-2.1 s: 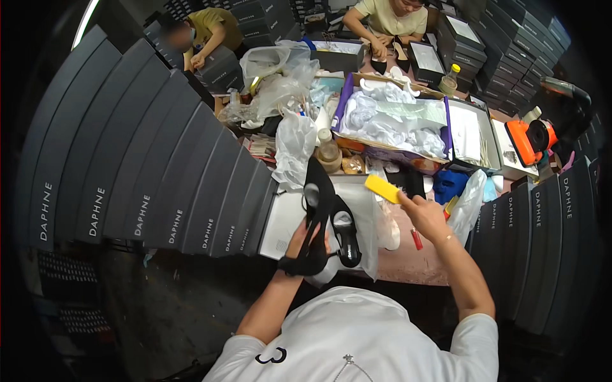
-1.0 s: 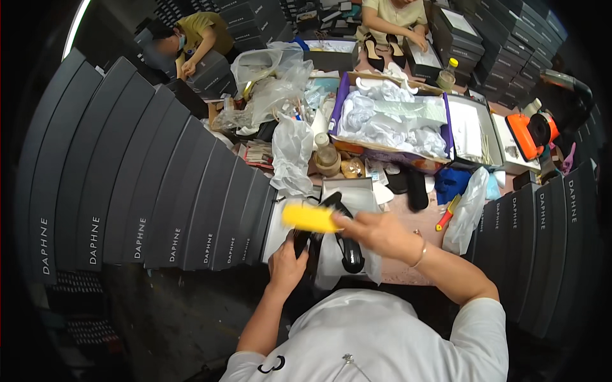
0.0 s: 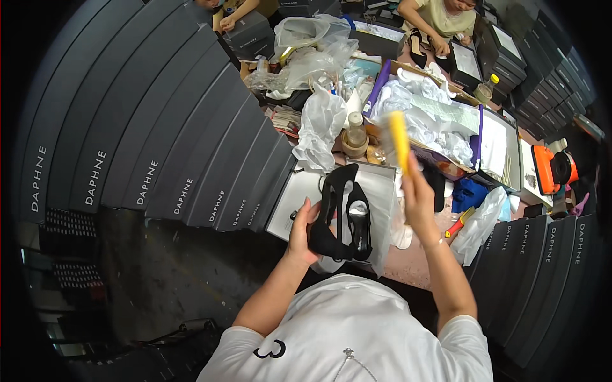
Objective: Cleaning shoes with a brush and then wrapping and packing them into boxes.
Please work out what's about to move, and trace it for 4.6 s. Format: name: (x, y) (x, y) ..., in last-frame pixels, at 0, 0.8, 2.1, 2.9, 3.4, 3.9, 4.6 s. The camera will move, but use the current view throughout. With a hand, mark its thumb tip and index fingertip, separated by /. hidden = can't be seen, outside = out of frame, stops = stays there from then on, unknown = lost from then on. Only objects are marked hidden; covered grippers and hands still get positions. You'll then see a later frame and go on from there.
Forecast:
black pointed high-heel shoe: (330, 215) (329, 206) (356, 219) (306, 200) (321, 211) (305, 187) (318, 202)
yellow-handled brush: (402, 153) (416, 163) (398, 240) (442, 244) (442, 228) stops
black cleaning pad: (435, 189) (435, 189) (435, 189) (435, 189) (444, 186) (426, 174) (393, 224)
left hand: (307, 199)/(332, 201) (309, 243)/(310, 210) (318, 259)/(316, 213) (298, 173)/(313, 172) (325, 200)/(333, 209) (319, 178)/(328, 187) (311, 197)/(335, 190)
right hand: (398, 182)/(403, 158) (418, 186)/(419, 167) (375, 205)/(371, 209) (418, 262)/(424, 246) (433, 194)/(446, 183) (415, 197)/(417, 185) (385, 245)/(388, 228)

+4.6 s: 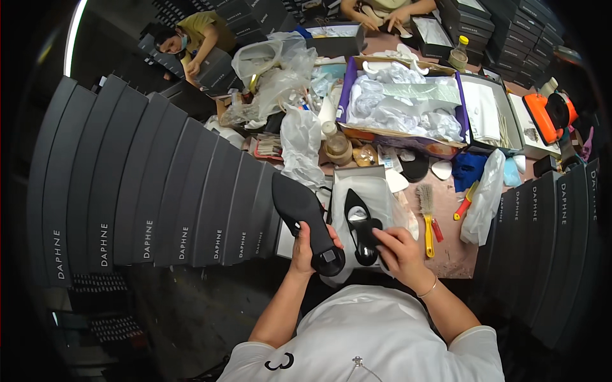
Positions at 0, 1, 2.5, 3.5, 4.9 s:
black pointed high-heel shoe: (306, 222) (342, 255) (320, 213) stops
black pointed high-heel shoe: (360, 224) (360, 224) (323, 230) (342, 257) (343, 259)
black cleaning pad: (370, 232) (396, 195) (354, 259) (430, 173) hidden
left hand: (296, 219)/(322, 205) (346, 286)/(347, 279) (316, 209)/(335, 200) (319, 231)/(361, 250) (321, 237)/(350, 238)
right hand: (381, 248)/(377, 231) (391, 200)/(392, 197) (368, 271)/(360, 254) (426, 181)/(427, 167) (351, 275)/(340, 269)

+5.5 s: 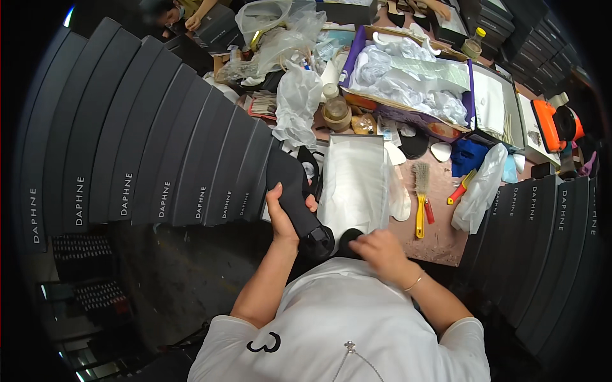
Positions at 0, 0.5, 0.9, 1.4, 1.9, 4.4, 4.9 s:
black pointed high-heel shoe: (310, 167) (310, 167) (310, 167) (310, 167) (310, 167) (310, 167) (307, 187)
black pointed high-heel shoe: (298, 205) (307, 208) (330, 233) (347, 205) (322, 211) (309, 208) (341, 192)
yellow-handled brush: (421, 198) (421, 198) (423, 198) (443, 189) (356, 197) (348, 183) (378, 181)
black cleaning pad: (351, 243) (390, 216) (447, 172) stops
left hand: (278, 183)/(306, 180) (270, 185)/(327, 208) (317, 240)/(345, 237) (348, 215)/(356, 219) (322, 230)/(322, 207) (301, 237)/(293, 205) (305, 190)/(301, 189)
right hand: (363, 254)/(353, 244) (395, 223)/(396, 211) (418, 205)/(428, 193) (435, 207)/(445, 191) (418, 187)/(409, 166) (391, 195)/(385, 168) (392, 207)/(393, 188)

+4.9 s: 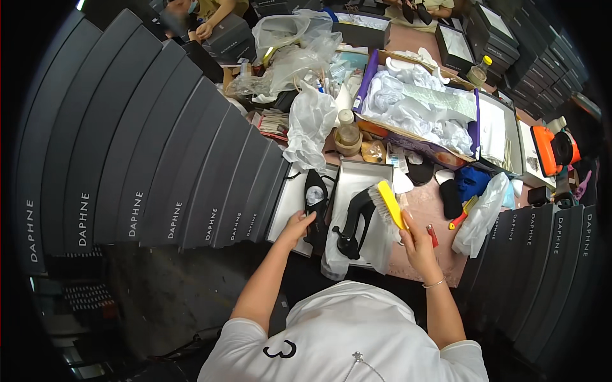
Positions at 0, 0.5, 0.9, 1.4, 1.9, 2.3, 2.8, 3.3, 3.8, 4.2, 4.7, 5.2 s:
black pointed high-heel shoe: (316, 208) (321, 227) (306, 215) (303, 204) stops
yellow-handled brush: (391, 208) (371, 190) (433, 191) (423, 209) (412, 226) stops
thin black ankle strap: (295, 175) (295, 175) (295, 175) (327, 167) (305, 224) (328, 236) (316, 265) (299, 240) (295, 237) stops
left hand: (314, 211)/(308, 210) (318, 242)/(315, 221) (306, 232)/(304, 223) (292, 212)/(299, 213) (313, 236)/(313, 223) (326, 242)/(329, 233) (308, 260)/(313, 259) (299, 241)/(295, 235) (297, 242)/(294, 235) (297, 240)/(295, 237) (298, 238)/(296, 235) (291, 235)/(291, 235)
right hand: (401, 233)/(403, 215) (396, 213)/(385, 194) (433, 213)/(436, 197) (332, 180)/(331, 176) (319, 232)/(319, 226) (334, 248)/(334, 245) (324, 261)/(326, 258) (306, 240)/(311, 237) (299, 241)/(299, 232) (301, 242)/(304, 230) (300, 240)/(310, 231) (304, 240)/(311, 228)

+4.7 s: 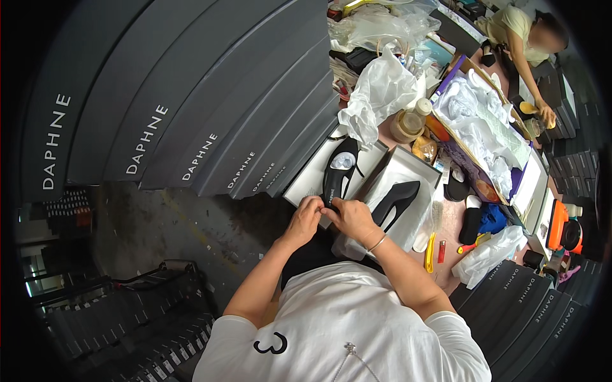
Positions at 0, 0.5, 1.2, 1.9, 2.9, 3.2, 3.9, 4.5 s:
black pointed high-heel shoe: (393, 203) (393, 203) (393, 203) (393, 203) (393, 203) (393, 203) (402, 204) (400, 213)
thin black ankle strap: (324, 209) (318, 208) (319, 197) (340, 190) stops
thin black ankle strap: (361, 169) (361, 169) (358, 165) (356, 161) (391, 220) (371, 219) (369, 237) (364, 231)
left hand: (320, 209)/(320, 206) (313, 203)/(313, 202) (310, 189)/(311, 190) (324, 184)/(327, 174) (382, 226)/(387, 219) (362, 227)/(369, 219) (366, 233)/(369, 227) (364, 245)/(364, 242)
right hand: (323, 213)/(335, 206) (327, 214)/(337, 203) (349, 188)/(341, 176) (364, 168)/(361, 158) (402, 231)/(401, 216) (386, 242)/(400, 214) (379, 240)/(375, 231) (383, 254)/(387, 238)

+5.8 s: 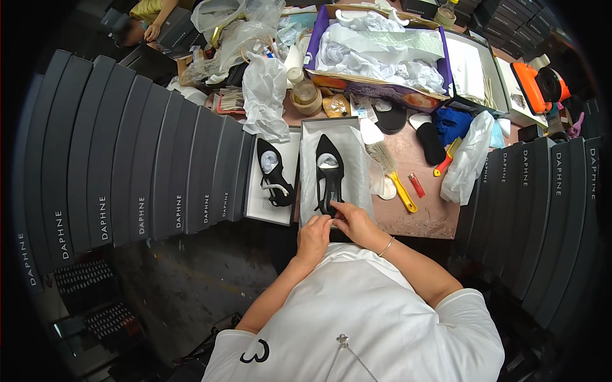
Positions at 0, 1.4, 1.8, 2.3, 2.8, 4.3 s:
black pointed high-heel shoe: (329, 174) (329, 174) (329, 174) (329, 174) (327, 178) (333, 193)
left hand: (331, 221)/(329, 218) (316, 221)/(313, 220) (319, 222)/(317, 219) (318, 223)/(318, 221) (309, 222)/(311, 219) (314, 231)/(316, 214)
right hand: (336, 221)/(332, 203) (333, 222)/(326, 207) (332, 222)/(327, 207) (333, 221)/(327, 206) (331, 220)/(329, 209) (320, 220)/(322, 217)

